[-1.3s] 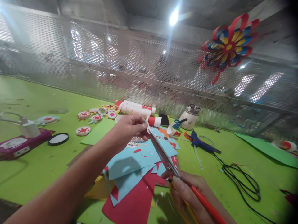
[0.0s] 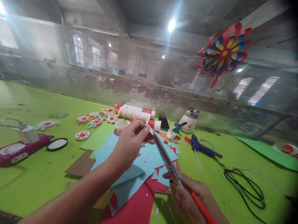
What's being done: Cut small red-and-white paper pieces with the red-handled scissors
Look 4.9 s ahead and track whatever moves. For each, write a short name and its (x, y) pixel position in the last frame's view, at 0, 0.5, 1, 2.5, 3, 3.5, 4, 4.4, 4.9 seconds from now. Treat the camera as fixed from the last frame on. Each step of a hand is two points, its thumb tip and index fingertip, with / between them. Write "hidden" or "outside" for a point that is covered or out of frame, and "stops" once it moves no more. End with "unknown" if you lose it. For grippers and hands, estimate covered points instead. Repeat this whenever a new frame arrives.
left hand: (153, 127)/(151, 133) (153, 128)/(151, 133) (153, 129)/(150, 134) (148, 124)/(147, 129) (153, 126)/(154, 133) (155, 127)/(155, 135) (156, 128)/(157, 135) (155, 129)/(155, 135) (153, 126)/(153, 132)

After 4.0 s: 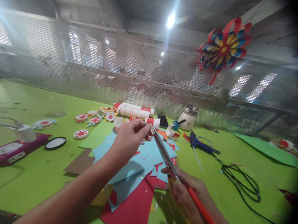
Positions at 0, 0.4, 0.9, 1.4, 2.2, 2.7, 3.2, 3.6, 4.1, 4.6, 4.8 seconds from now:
small red-and-white paper piece: (152, 129) (152, 130) (151, 128) (150, 131) (146, 128) (145, 129) stops
left hand: (154, 126)/(155, 132) (154, 126)/(154, 132) (151, 124)/(151, 129) (152, 125)/(149, 133) (147, 125)/(145, 129) stops
right hand: (173, 179)/(162, 176) (172, 176)/(163, 178) (174, 179)/(162, 175) (174, 180)/(162, 179) (170, 181)/(159, 185) (171, 182)/(161, 184) (176, 182)/(161, 183) (176, 181)/(165, 197) (174, 180)/(162, 188) (178, 179)/(161, 185) (179, 181)/(161, 183)

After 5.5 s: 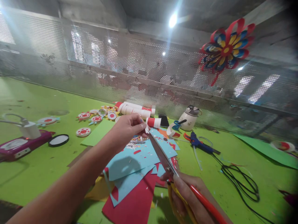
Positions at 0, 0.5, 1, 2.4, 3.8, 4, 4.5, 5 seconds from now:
left hand: (149, 126)/(146, 128) (149, 125)/(146, 128) (147, 122)/(143, 124) (150, 122)/(146, 127) (153, 124)/(150, 128) stops
right hand: (172, 176)/(174, 205) (169, 177)/(176, 202) (172, 179)/(161, 182) (170, 178)/(160, 182) (169, 176)/(162, 177) stops

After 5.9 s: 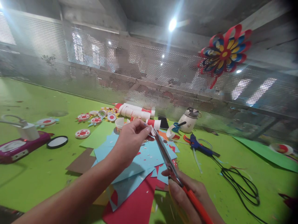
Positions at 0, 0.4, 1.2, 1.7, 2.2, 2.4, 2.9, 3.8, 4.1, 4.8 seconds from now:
small red-and-white paper piece: (153, 131) (152, 132) (153, 132) (156, 136) (153, 133) (149, 127) (149, 129) stops
left hand: (153, 128)/(152, 131) (154, 127)/(152, 132) (155, 128)/(152, 132) (157, 132)/(157, 136) (153, 128)/(152, 131) (150, 125)/(148, 128) stops

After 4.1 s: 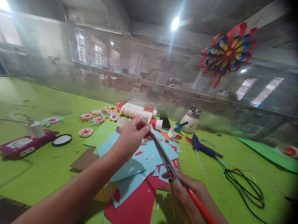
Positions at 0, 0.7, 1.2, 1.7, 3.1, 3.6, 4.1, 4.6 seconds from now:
red-and-yellow-handled scissors: (175, 176) (174, 176) (174, 176) (175, 176) (175, 176) (174, 177) (171, 178) (172, 165)
right hand: (173, 180)/(162, 183) (170, 179)/(164, 185) (171, 179)/(163, 185) (171, 179)/(162, 183) (172, 181)/(164, 187) (171, 181)/(164, 190) (167, 182)/(161, 186) (166, 166)/(166, 168)

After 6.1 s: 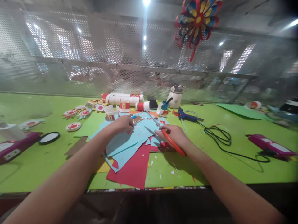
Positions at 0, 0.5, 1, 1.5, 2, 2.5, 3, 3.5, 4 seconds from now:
red-and-yellow-handled scissors: (162, 132) (170, 126) (170, 126) (169, 126) (169, 127) (169, 127) (168, 129) (169, 132) (169, 132)
left hand: (131, 130)/(131, 133) (134, 125)/(132, 127) (125, 110)/(125, 113) (148, 129)/(150, 130) (150, 136)/(151, 138) (146, 132)/(145, 135) (153, 138)/(151, 140) (152, 138)/(151, 142) (152, 129)/(153, 130)
right hand: (159, 131)/(159, 131) (162, 124)/(162, 124) unknown

